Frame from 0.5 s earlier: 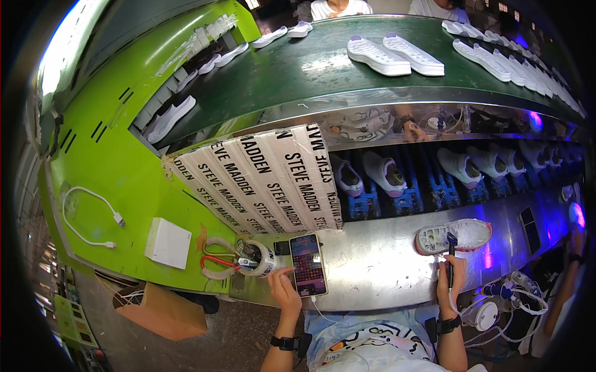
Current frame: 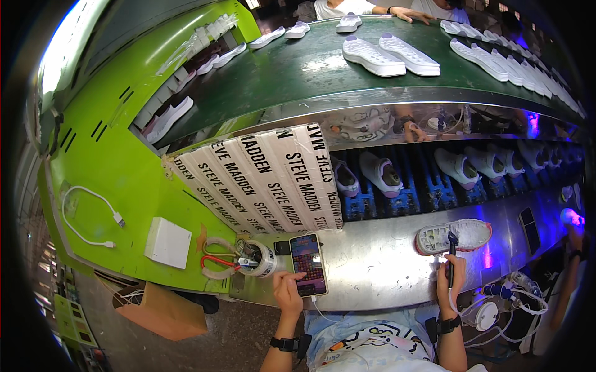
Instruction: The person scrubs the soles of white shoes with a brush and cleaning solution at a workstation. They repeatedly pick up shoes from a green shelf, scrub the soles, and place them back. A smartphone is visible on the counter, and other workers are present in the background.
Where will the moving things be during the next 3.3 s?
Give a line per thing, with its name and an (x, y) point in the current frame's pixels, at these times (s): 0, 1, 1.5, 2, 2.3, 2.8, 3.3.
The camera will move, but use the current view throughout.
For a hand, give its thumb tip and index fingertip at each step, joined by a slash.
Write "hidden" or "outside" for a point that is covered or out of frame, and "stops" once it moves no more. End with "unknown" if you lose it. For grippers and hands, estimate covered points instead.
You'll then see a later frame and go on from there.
left hand: (292, 277)/(300, 277) (284, 275)/(292, 270) (290, 275)/(298, 269) (286, 275)/(293, 271) (280, 275)/(288, 269) (284, 274)/(291, 268) (285, 273)/(292, 267)

